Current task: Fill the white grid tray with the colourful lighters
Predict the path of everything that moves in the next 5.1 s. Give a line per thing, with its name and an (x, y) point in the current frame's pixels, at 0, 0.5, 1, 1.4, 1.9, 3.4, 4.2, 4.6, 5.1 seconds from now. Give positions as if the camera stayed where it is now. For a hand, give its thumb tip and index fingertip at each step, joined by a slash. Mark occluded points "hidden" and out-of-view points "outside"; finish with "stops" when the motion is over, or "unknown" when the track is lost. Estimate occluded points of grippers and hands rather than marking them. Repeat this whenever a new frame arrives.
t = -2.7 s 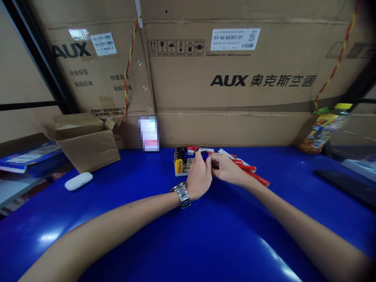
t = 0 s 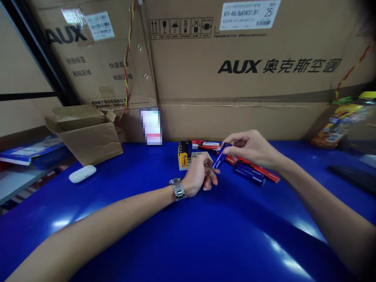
blue lighter: (221, 157) (190, 152) stops
blue lighter: (248, 175) (248, 175) (248, 175) (248, 175) (221, 161) (208, 169) (209, 170) (209, 169) (208, 166)
left hand: (207, 156)/(218, 171) (227, 178)/(223, 192) (228, 180)/(223, 192) (226, 176)/(223, 190) (209, 159)/(213, 167) (207, 160)/(208, 171) (209, 161)/(207, 172) (209, 158)/(209, 174) (205, 155)/(214, 176)
right hand: (221, 151)/(222, 152) (189, 149)/(190, 150) (188, 148)/(193, 149) (227, 161)/(235, 160) (224, 161)/(224, 161) (216, 164)/(216, 168) (215, 166)/(216, 170) (215, 166)/(216, 171) (216, 164)/(208, 157)

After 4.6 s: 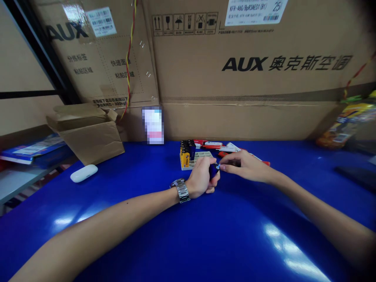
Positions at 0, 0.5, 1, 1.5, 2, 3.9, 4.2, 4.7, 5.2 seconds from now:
blue lighter: (213, 170) (212, 166) (221, 160) (194, 154) (191, 155) stops
blue lighter: (253, 172) (253, 172) (253, 172) hidden hidden (235, 161) (216, 156) (208, 157) (207, 163)
left hand: (213, 158)/(213, 175) (208, 155)/(219, 176) (210, 159)/(220, 173) (230, 179)/(223, 191) (229, 181)/(226, 191) (219, 160)/(220, 170) (221, 155)/(219, 162) (210, 150)/(214, 154) (204, 151)/(210, 171)
right hand: (218, 167)/(219, 172) (220, 165)/(212, 157) (226, 154)/(222, 149) (196, 151)/(195, 147) (193, 153)/(190, 140) (238, 164)/(245, 167) (219, 162)/(221, 163) (217, 157)/(216, 155) (215, 161)/(215, 161)

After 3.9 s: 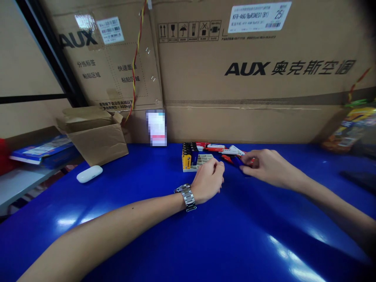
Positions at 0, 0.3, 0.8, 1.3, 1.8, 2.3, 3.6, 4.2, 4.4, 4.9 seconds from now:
blue lighter: (239, 164) (220, 158) (212, 159) (211, 166) (210, 165) (210, 167) (218, 170) (199, 157) (195, 160) (195, 161)
left hand: (223, 163)/(224, 173) (225, 158)/(223, 164) (213, 153)/(217, 157) (207, 154)/(214, 174) (206, 153)/(213, 172) (206, 158)/(212, 174) (214, 159)/(222, 169) (242, 191)/(229, 200) stops
right hand: (241, 167)/(249, 170) (223, 165)/(225, 165) (221, 160)/(220, 157) (218, 163)/(218, 164) (219, 164)/(218, 165) (219, 165)/(218, 166) (223, 165)/(212, 159) (202, 155)/(203, 154) (195, 158)/(198, 159) (204, 142)/(204, 146)

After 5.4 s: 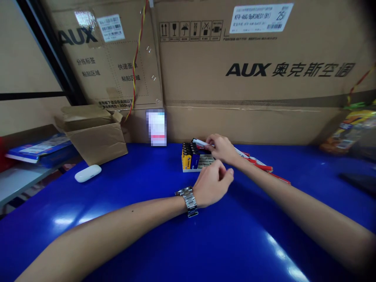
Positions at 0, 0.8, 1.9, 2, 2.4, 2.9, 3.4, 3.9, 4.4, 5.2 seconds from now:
white lighter: (203, 144) (211, 160) (215, 170) (216, 169) (215, 169) (217, 170) (220, 175) (226, 163) (200, 146) (199, 150)
left hand: (233, 172)/(226, 178) (220, 156)/(217, 164) (211, 159)/(217, 174) (212, 157)/(216, 176) (210, 159)/(217, 174) (212, 157)/(217, 177) (218, 162)/(222, 186) (216, 164)/(226, 179) (227, 170)/(229, 184) (228, 172)/(229, 186)
right hand: (207, 146)/(207, 146) (224, 159)/(224, 166) (220, 161)/(223, 171) (220, 161)/(223, 171) (220, 161)/(223, 172) (220, 161)/(223, 172) (226, 168)/(216, 158) (231, 157)/(228, 149) (201, 144)/(200, 141) (210, 139)/(210, 144)

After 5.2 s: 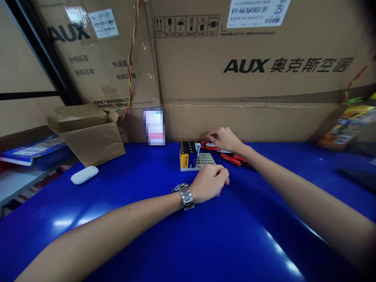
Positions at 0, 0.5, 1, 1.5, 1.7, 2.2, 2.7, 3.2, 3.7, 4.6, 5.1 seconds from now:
white lighter: (211, 145) (211, 141) (215, 154) (214, 158) (217, 159) (221, 165) (218, 164) (216, 163) (216, 163) (200, 150) (198, 151)
left hand: (227, 171)/(228, 185) (224, 169)/(226, 181) (222, 156)/(220, 161) (222, 154)/(222, 158) (220, 149)/(220, 162) (227, 160)/(216, 170) (223, 158)/(217, 171) (223, 163)/(217, 170) (227, 171)/(220, 171) (228, 179)/(232, 186) (227, 179)/(231, 186)
right hand: (209, 138)/(208, 142) (214, 141)/(213, 142) (220, 157)/(219, 156) (223, 154)/(217, 154) (220, 153)/(217, 160) (217, 160)/(215, 166) (217, 159)/(215, 165) (218, 161)/(215, 166) (224, 152)/(217, 159) (203, 147)/(201, 145) (211, 139)/(207, 139)

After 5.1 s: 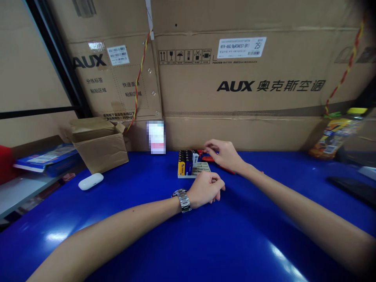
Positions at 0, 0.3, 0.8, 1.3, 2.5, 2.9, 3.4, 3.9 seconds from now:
white lighter: hidden (232, 157) (233, 157) (217, 153) (210, 173) stops
left hand: (221, 185)/(225, 191) (221, 185)/(224, 191) (221, 186)/(224, 190) (220, 167)/(219, 166) (222, 170)/(214, 181) (221, 173)/(217, 182) (222, 175)/(217, 183) (224, 180)/(216, 180)
right hand: (207, 149)/(203, 148) (229, 150)/(228, 152) (229, 155)/(230, 156) (226, 151)/(228, 152) (216, 173)/(213, 175) stops

